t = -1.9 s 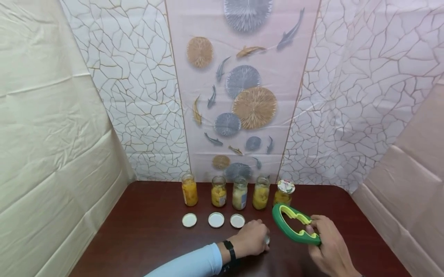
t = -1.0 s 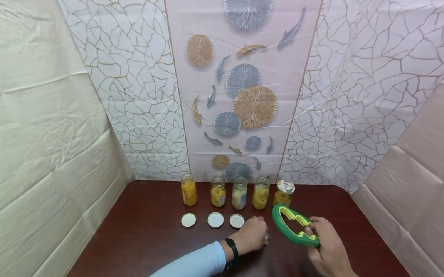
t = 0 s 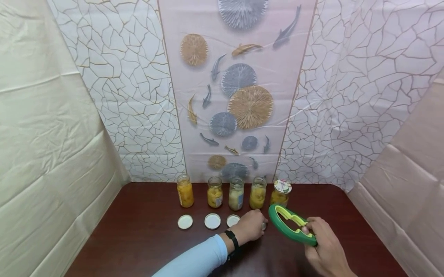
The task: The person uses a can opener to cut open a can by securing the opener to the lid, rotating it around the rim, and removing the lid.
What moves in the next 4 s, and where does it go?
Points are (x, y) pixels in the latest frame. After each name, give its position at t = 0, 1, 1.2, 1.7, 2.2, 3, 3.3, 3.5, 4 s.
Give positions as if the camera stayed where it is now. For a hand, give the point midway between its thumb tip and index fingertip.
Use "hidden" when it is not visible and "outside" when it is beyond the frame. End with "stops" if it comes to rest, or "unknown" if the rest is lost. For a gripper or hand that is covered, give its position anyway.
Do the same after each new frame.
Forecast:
green and yellow jar opener: (296, 227) (305, 224) (307, 224) (309, 221) (315, 220) (319, 215) (321, 212) (321, 212) (304, 213)
wide glass jar of yellow fruit: (280, 198) (280, 198) (280, 198) (280, 198) (280, 198) (284, 199) (281, 211) (275, 223) (266, 229)
patterned jar lid with white underside: (282, 186) (282, 186) (282, 186) (282, 186) (282, 186) (286, 189) (283, 201) (278, 212) (269, 219)
left hand: (270, 226) (260, 238) (261, 237) (273, 226) (286, 200) (289, 195) (288, 209) (283, 218) (274, 226)
right hand: (309, 229) (319, 229) (319, 229) (324, 230) (330, 228) (332, 224) (333, 222) (332, 222) (318, 222)

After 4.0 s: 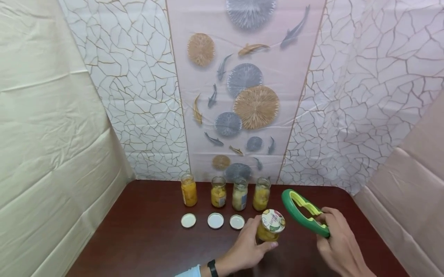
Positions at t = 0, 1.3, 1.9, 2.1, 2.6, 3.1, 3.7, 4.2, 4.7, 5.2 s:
green and yellow jar opener: (309, 215) (279, 228) (280, 229) (279, 234) (280, 237) (286, 234) (311, 237) (309, 242) stops
wide glass jar of yellow fruit: (270, 230) (272, 244) (273, 243) (274, 245) (277, 253) (274, 251) (260, 242) (279, 216) (294, 209) (293, 208)
patterned jar lid with white underside: (273, 220) (282, 226) (283, 228) (282, 233) (284, 236) (290, 234) (314, 238) (312, 244) stops
left hand: (278, 228) (285, 232) (286, 237) (284, 242) (286, 249) (281, 248) (267, 241) (287, 220) (299, 211) (300, 209)
right hand: (323, 225) (303, 231) (305, 235) (302, 237) (303, 239) (309, 238) (331, 247) (329, 251) stops

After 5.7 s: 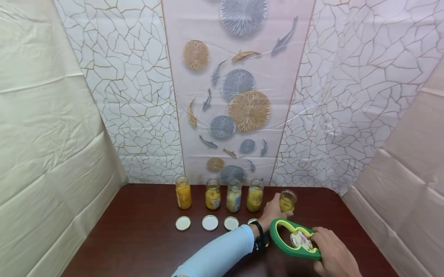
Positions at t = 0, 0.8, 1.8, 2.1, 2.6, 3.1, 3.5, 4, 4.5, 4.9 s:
green and yellow jar opener: (299, 241) (300, 242) (292, 240) (282, 238) (258, 240) (262, 242) (268, 234) (288, 226) (306, 228) (308, 227)
patterned jar lid with white underside: (301, 241) (302, 242) (294, 240) (284, 238) (262, 240) (266, 241) (261, 234) (248, 234) (273, 248) (278, 252)
left hand: (293, 204) (292, 198) (252, 231) (255, 231) (265, 228) (269, 229) (267, 227) (256, 226) (281, 250) (284, 257)
right hand: (318, 248) (317, 248) (308, 246) (299, 245) (278, 245) (283, 248) (289, 240) (306, 235) (320, 236) (317, 233)

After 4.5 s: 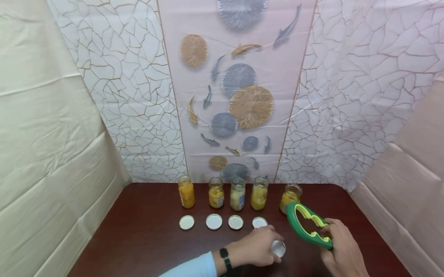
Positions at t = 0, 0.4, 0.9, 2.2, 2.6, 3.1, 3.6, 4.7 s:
green and yellow jar opener: (312, 229) (314, 227) (320, 221) (317, 218) (321, 219) (323, 219) (332, 214) (329, 212)
patterned jar lid with white underside: (277, 249) (283, 252) (289, 251) (294, 231) (290, 229) stops
left hand: (286, 250) (289, 257) (294, 255) (300, 231) (281, 242) (256, 245) (249, 247) (233, 239)
right hand: (327, 236) (324, 234) (324, 230) (323, 228) (328, 229) (330, 229) (341, 229) (335, 228)

